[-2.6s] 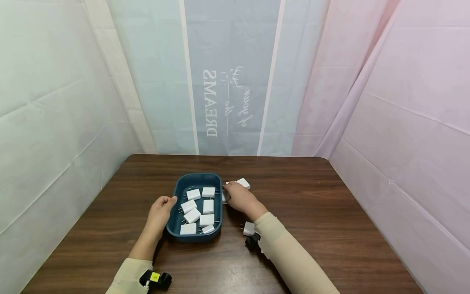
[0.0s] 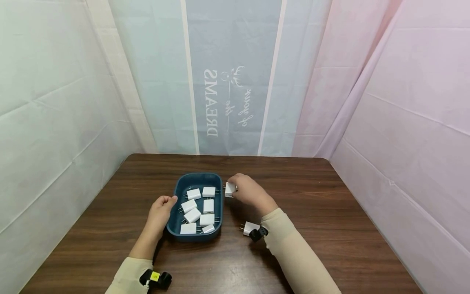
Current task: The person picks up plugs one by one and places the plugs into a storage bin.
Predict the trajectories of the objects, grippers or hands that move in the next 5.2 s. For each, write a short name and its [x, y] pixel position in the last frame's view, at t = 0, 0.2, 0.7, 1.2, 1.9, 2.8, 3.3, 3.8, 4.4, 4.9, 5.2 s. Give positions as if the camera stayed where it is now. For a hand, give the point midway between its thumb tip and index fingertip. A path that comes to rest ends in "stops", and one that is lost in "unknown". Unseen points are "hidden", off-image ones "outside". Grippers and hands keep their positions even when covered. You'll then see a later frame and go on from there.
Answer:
white plug adapter: [231, 189] [230, 189] [225, 190] [219, 194] [210, 200] [205, 206] stops
right hand: [233, 189] [233, 189] [229, 189] [221, 194] [212, 201] [207, 208] [207, 210] [208, 211] [208, 211] [207, 209] [207, 207]

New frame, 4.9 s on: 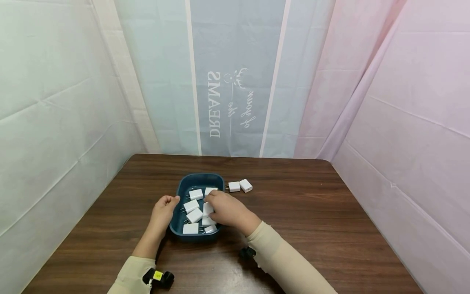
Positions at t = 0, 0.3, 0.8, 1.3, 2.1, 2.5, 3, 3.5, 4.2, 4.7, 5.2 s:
white plug adapter: [251, 232] [251, 232] [251, 232] [251, 232] [251, 232] [251, 232] [249, 231] [249, 231] [249, 230] [243, 221] [239, 213]
right hand: [209, 209] [209, 207] [211, 203] [220, 201] [237, 211] [244, 224] [252, 234] [256, 233] [255, 229] [248, 223] [242, 215]

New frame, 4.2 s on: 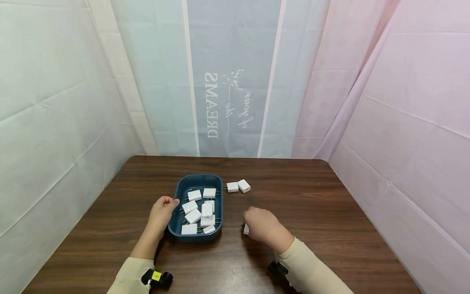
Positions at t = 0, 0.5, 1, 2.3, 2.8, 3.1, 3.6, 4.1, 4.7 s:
white plug adapter: [247, 229] [241, 220] [237, 213] [217, 196] [211, 194] [207, 194] [201, 196] [199, 197] [196, 199]
right hand: [253, 229] [246, 223] [240, 215] [218, 196] [212, 195] [207, 195] [202, 195] [199, 197] [197, 199]

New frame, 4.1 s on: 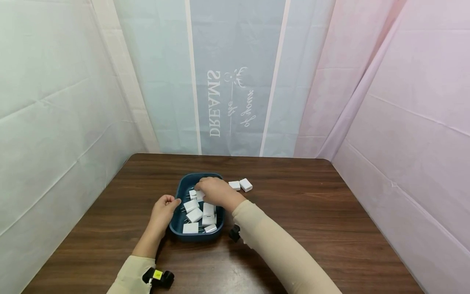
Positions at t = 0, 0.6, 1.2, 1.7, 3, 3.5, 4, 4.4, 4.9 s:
right hand: [201, 196] [198, 197] [198, 198] [198, 198] [206, 196] [212, 194] [220, 188] [229, 184] [239, 180]

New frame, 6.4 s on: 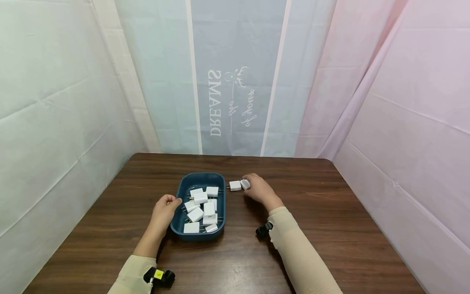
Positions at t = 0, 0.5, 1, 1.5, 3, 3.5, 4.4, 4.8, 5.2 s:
white plug adapter: [245, 185] [246, 185] [246, 185] [247, 183] [234, 182] [226, 188] [210, 199] [204, 204] [201, 208]
right hand: [247, 185] [247, 184] [248, 184] [249, 182] [235, 183] [226, 189] [209, 201] [203, 207] [199, 211]

